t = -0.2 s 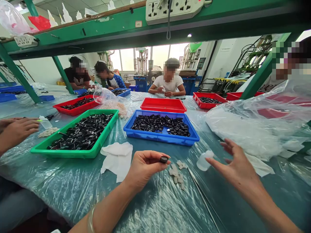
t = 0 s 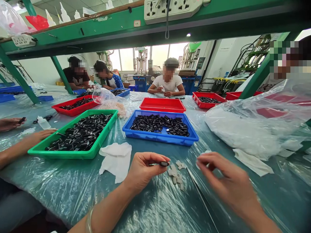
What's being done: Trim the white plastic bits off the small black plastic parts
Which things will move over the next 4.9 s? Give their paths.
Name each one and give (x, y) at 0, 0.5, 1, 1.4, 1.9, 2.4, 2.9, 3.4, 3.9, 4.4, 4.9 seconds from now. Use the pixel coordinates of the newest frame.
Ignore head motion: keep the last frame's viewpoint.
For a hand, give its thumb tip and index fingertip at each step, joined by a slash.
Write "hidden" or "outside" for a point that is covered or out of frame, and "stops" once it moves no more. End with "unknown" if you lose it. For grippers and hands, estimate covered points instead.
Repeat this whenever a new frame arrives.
small black plastic part: (164, 164) (169, 169) (176, 177) (177, 181) (175, 179) (164, 158) (156, 153) (175, 181) (178, 186) stops
small gray-white plastic insert: hidden hidden (189, 171) (183, 176) (173, 164) (165, 153) (156, 146) hidden hidden hidden hidden
small gray-white plastic insert: hidden hidden hidden hidden hidden hidden hidden (182, 178) (182, 184) (181, 185) (180, 186)
left hand: (169, 165)/(165, 164) (175, 172)/(169, 170) (182, 186)/(180, 182) (184, 189)/(181, 185) (181, 186)/(179, 184) (172, 165)/(167, 163) (158, 152)/(158, 153) (179, 186)/(178, 184) (182, 194)/(180, 192) (181, 193)/(177, 192) (180, 193)/(177, 195)
right hand: (199, 161)/(197, 160) (184, 185)/(184, 188) (188, 169)/(185, 170) (187, 176)/(182, 179) (182, 180)/(174, 173) (179, 175)/(174, 158) (157, 167)/(153, 169) (185, 170)/(184, 179) (185, 180)/(184, 188) (183, 181)/(171, 180) (181, 184)/(169, 181)

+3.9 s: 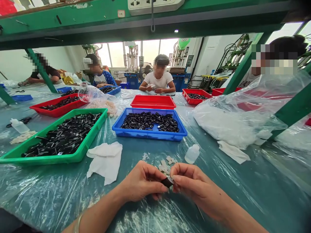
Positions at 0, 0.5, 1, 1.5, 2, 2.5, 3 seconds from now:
small black plastic part: (167, 182) (166, 183) (166, 183) (166, 175) (161, 167) (161, 168) (158, 161)
small gray-white plastic insert: (171, 179) (170, 180) (169, 181) (168, 172) (163, 159) (163, 159) (158, 152)
left hand: (170, 189)/(169, 186) (169, 188)/(166, 187) (168, 189)/(166, 190) (168, 180)/(168, 181) (150, 152)/(166, 164) (149, 151)/(166, 167) (147, 149)/(161, 158)
right hand: (172, 175)/(173, 182) (171, 177)/(162, 176) (170, 180)/(160, 176) (170, 170)/(159, 169) (174, 163)/(161, 163) (175, 163)/(162, 163) (176, 163)/(161, 159)

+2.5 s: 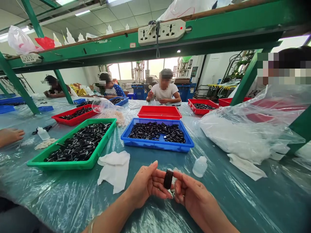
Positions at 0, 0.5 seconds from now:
small black plastic part: (168, 179) (165, 171)
small gray-white plastic insert: (170, 170) (165, 163)
left hand: (156, 161)/(173, 179) (154, 159)/(168, 169)

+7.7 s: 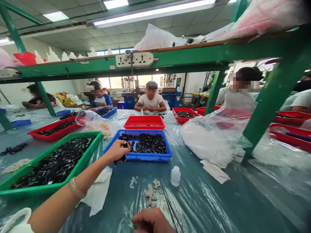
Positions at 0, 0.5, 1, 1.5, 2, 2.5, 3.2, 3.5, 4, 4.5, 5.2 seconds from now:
small black plastic part: hidden hidden hidden hidden hidden (143, 189) (145, 208) (145, 207) (144, 204) (142, 204) (145, 210)
handful of black plastic parts: (121, 156) (108, 197) (111, 192) (115, 196) (110, 198) (106, 187) stops
metal tweezers: (170, 207) (170, 207) (170, 207) (170, 207) (170, 207) (170, 207) (170, 207) (170, 207) (170, 207) (171, 194) (171, 185)
left hand: (128, 149)/(130, 150) (124, 178)/(124, 172) (117, 175)/(123, 168) (122, 178)/(125, 180) (123, 177)/(124, 182) (143, 189)/(145, 197) (142, 194)/(145, 217) (146, 209)/(149, 217) (145, 204)/(151, 206) (149, 208)/(150, 208) (148, 214)/(153, 213)

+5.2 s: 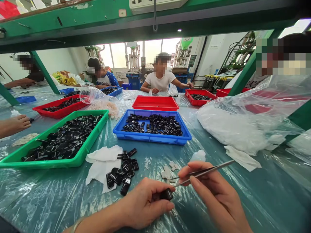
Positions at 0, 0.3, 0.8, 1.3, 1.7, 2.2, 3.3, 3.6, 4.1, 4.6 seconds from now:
small translucent squeeze bottle: (198, 157) (198, 157) (198, 157) (198, 157) (191, 165) (184, 179) (188, 183) stops
small black plastic part: (166, 195) (165, 193) (160, 182) (160, 178) (170, 191) (171, 195) (172, 198) stops
metal tweezers: (202, 173) (204, 172) (185, 180) (187, 206) stops
left hand: (174, 202)/(173, 197) (175, 201)/(172, 194) (163, 172)/(164, 186) (164, 177)/(166, 179) (171, 197)/(174, 202) (172, 202)/(174, 214) (171, 205)/(173, 215) (171, 205)/(174, 215) (172, 207)/(173, 218) (171, 204)/(172, 214)
right hand: (191, 179)/(188, 168) (191, 177)/(190, 164) (187, 185)/(188, 188) (189, 163)/(206, 146) (189, 166)/(185, 153) (196, 174)/(178, 167) (199, 176)/(179, 172) (198, 179)/(181, 176) (198, 182)/(180, 175) (197, 178)/(180, 174)

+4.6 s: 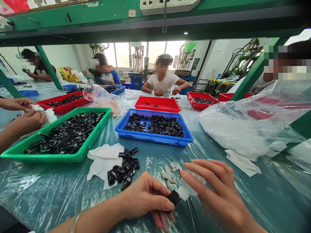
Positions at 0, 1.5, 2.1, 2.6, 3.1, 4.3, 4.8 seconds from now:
small translucent squeeze bottle: (190, 185) (188, 185) (187, 185) (190, 170) (199, 166) stops
small black plastic part: (174, 198) (175, 201) (175, 202) (169, 187) (161, 172) (170, 189) (169, 190)
left hand: (173, 204)/(173, 214) (174, 207)/(174, 217) (175, 212)/(175, 220) (174, 197)/(174, 198) (166, 176)/(168, 178) (175, 195)/(176, 200) (175, 196)/(175, 202)
right hand: (199, 180)/(182, 175) (198, 177)/(180, 173) (199, 176)/(179, 172) (190, 170)/(185, 158) (193, 168)/(202, 147) (178, 183)/(168, 179) (182, 188)/(169, 179)

